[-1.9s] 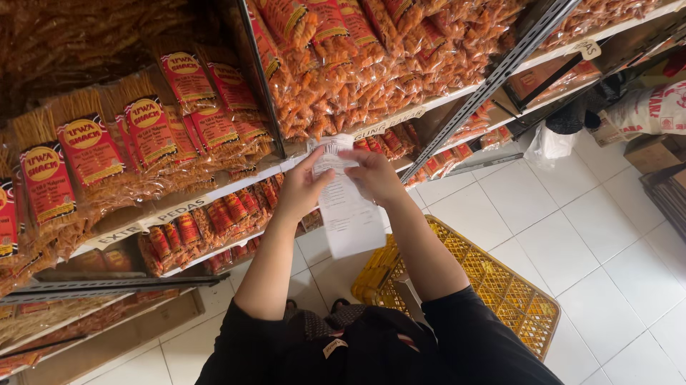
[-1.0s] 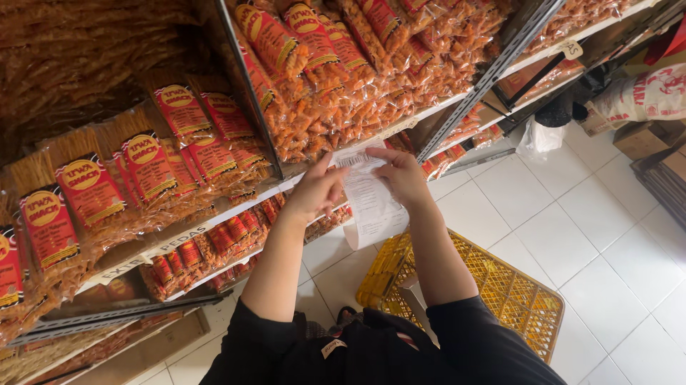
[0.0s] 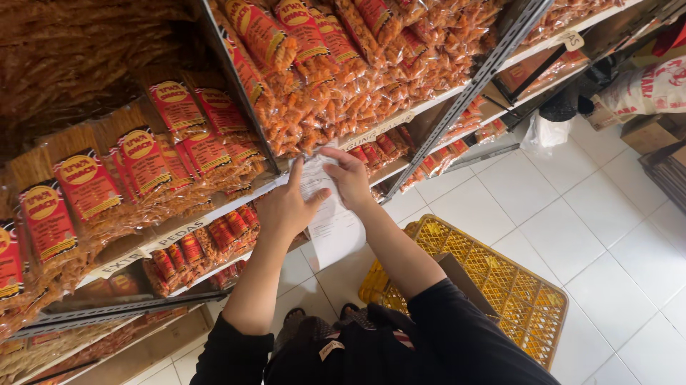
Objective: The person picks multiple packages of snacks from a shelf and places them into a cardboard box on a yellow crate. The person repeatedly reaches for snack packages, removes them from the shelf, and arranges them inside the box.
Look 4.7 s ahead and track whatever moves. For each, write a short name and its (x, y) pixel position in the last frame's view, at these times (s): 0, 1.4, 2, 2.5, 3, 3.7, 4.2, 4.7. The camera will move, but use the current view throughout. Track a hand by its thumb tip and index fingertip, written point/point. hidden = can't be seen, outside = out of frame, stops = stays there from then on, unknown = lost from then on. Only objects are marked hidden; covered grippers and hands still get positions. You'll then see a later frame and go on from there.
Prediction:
white paper order slip: (332, 212) (427, 269) stops
bunch of red-labelled snack packets: hidden hidden hidden (327, 218) (338, 279) (418, 323) (387, 286) (394, 304)
left hand: (332, 193)/(298, 157) (330, 260)/(308, 249) (316, 242)/(315, 240) (306, 243)/(306, 243) (337, 291)/(339, 272) (428, 346)/(432, 317) (394, 288)/(392, 282) (399, 309)/(403, 300)
right hand: (326, 168)/(322, 154) (349, 259)/(358, 248) (311, 228)/(317, 218) (322, 221)/(331, 206) (338, 298)/(350, 275) (432, 327)/(442, 322) (417, 287)/(416, 287) (416, 306)/(420, 287)

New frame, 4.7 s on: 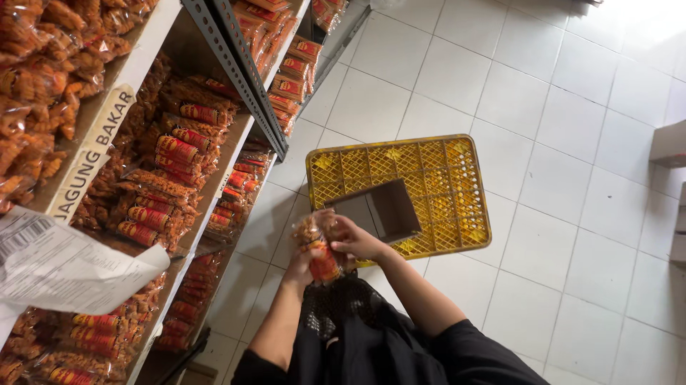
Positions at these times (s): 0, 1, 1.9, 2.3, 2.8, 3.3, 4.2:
small open cardboard box: (373, 216) (373, 216) (373, 216) (373, 216) (373, 216) (355, 238) (406, 195)
bunch of red-labelled snack packets: (319, 248) (343, 222) (320, 216) (322, 231) (331, 225) (407, 173) (407, 173)
left hand: (321, 252)/(324, 240) (343, 218)/(344, 215) (314, 216)/(318, 211) (335, 235)/(321, 223) (325, 214)/(336, 215) (326, 261)/(306, 233) (158, 345)/(157, 326)
right hand: (337, 238)/(335, 218) (355, 234)/(355, 212) (327, 220)/(323, 192) (341, 217)/(343, 219) (334, 246)/(333, 217) (351, 239)/(351, 226) (239, 275)/(229, 253)

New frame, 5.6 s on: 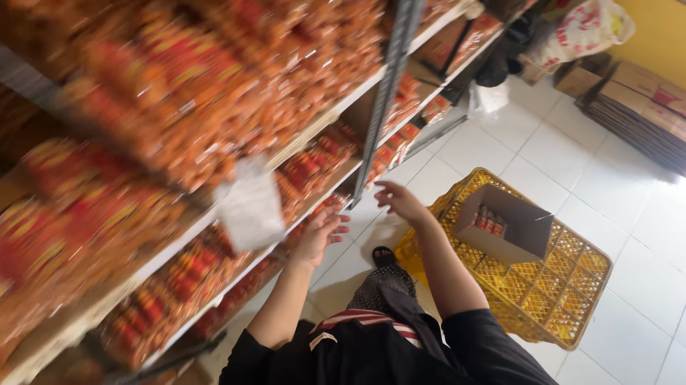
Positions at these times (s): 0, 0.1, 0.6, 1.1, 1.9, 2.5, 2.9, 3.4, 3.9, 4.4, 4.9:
bunch of red-labelled snack packets: hidden hidden outside outside (499, 141) (485, 206) (488, 211) (483, 210) (490, 210) (534, 206) (508, 210)
left hand: (337, 218)/(339, 207) (355, 192)/(354, 178) (437, 38)/(425, 19) (426, 51)/(422, 41) (492, 147)/(496, 131) (483, 202)/(481, 206) (479, 211)/(480, 209) (475, 207)/(477, 211) (479, 209)/(480, 211) (509, 208)/(516, 218) (490, 241)/(499, 235)
right hand: (378, 197)/(375, 184) (398, 167)/(397, 153) outside outside (501, 177)/(504, 162) (501, 219)/(506, 223) (484, 219)/(492, 226) (493, 222)/(496, 224) (505, 220)/(509, 219) (507, 226)/(513, 219) (495, 233)/(505, 228)

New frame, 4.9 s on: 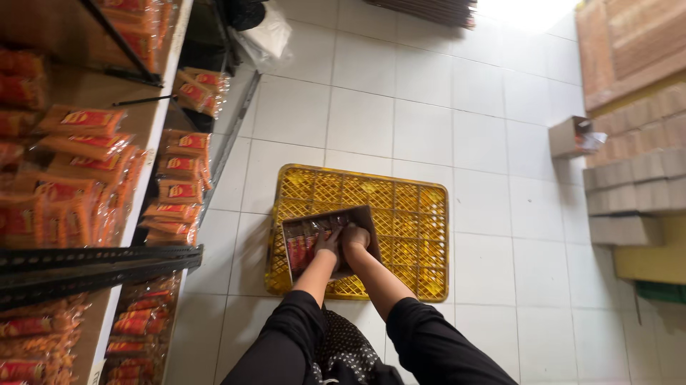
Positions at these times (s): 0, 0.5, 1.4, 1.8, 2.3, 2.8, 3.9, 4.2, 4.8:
bunch of red-labelled snack packets: (334, 227) hidden hidden hidden (323, 243) stops
bunch of red-labelled snack packets: hidden hidden (58, 355) (62, 346) (28, 363) outside (240, 284) (240, 276) (248, 274)
left hand: (340, 263)/(349, 244) (231, 288)/(223, 272) outside outside outside/(76, 381) outside (254, 276)/(242, 267) (256, 267)/(244, 262) (259, 264)/(259, 261)
right hand: (345, 240)/(353, 225) (283, 245)/(285, 211) (50, 383)/(49, 320) (54, 367)/(35, 326) (64, 375)/(36, 360) outside (285, 268)/(296, 247) (287, 263)/(295, 245) (285, 281)/(290, 246)

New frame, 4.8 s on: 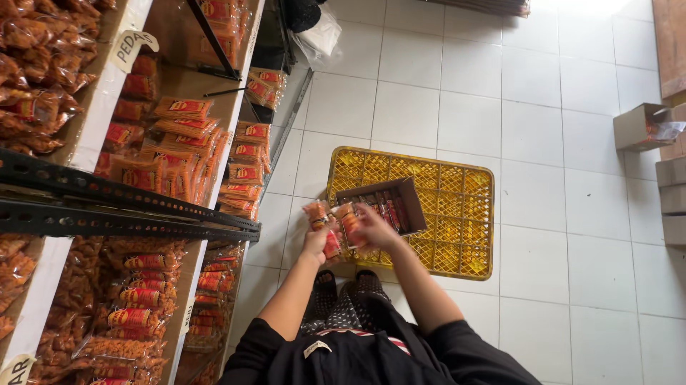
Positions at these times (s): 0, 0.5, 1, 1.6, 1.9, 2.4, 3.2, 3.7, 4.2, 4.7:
bunch of red-labelled snack packets: (324, 228) (320, 235) (332, 215) (342, 204) (376, 206) (362, 197) stops
left hand: (333, 220)/(330, 220) (322, 220)/(323, 222) (335, 204)/(342, 210) (337, 203)/(349, 202) (340, 207)/(339, 202) (281, 259)/(282, 254) outside outside outside outside
right hand: (355, 235)/(359, 207) (359, 221)/(360, 219) (365, 212)/(362, 193) (346, 225)/(348, 193) (384, 203)/(388, 190) (362, 195)/(370, 169) outside/(225, 383) outside outside outside

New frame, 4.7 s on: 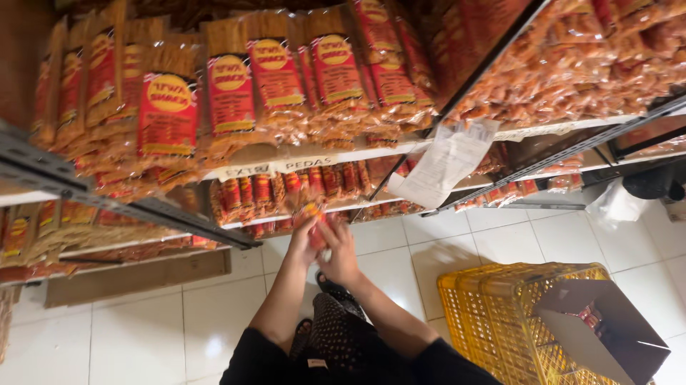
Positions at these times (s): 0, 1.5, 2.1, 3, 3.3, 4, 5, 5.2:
small open cardboard box: (600, 332) (600, 332) (600, 332) (600, 332) (600, 332) (600, 332) (598, 344) (581, 347)
bunch of red-labelled snack packets: (311, 222) (305, 246) (491, 307) (527, 317) (539, 319) (571, 329) (588, 356) (587, 355)
left hand: (314, 219)/(317, 211) (301, 244)/(312, 234) (488, 313)/(495, 299) (534, 320)/(530, 310) (547, 321)/(542, 311) (587, 335)/(581, 329) (577, 367)/(585, 361) (582, 378)/(593, 373)
right hand: (324, 255)/(324, 225) (350, 235)/(355, 205) (507, 326)/(508, 306) (575, 344)/(576, 345) (581, 346)/(600, 353) (577, 347)/(585, 348) (607, 376)/(607, 377) (595, 368)/(600, 370)

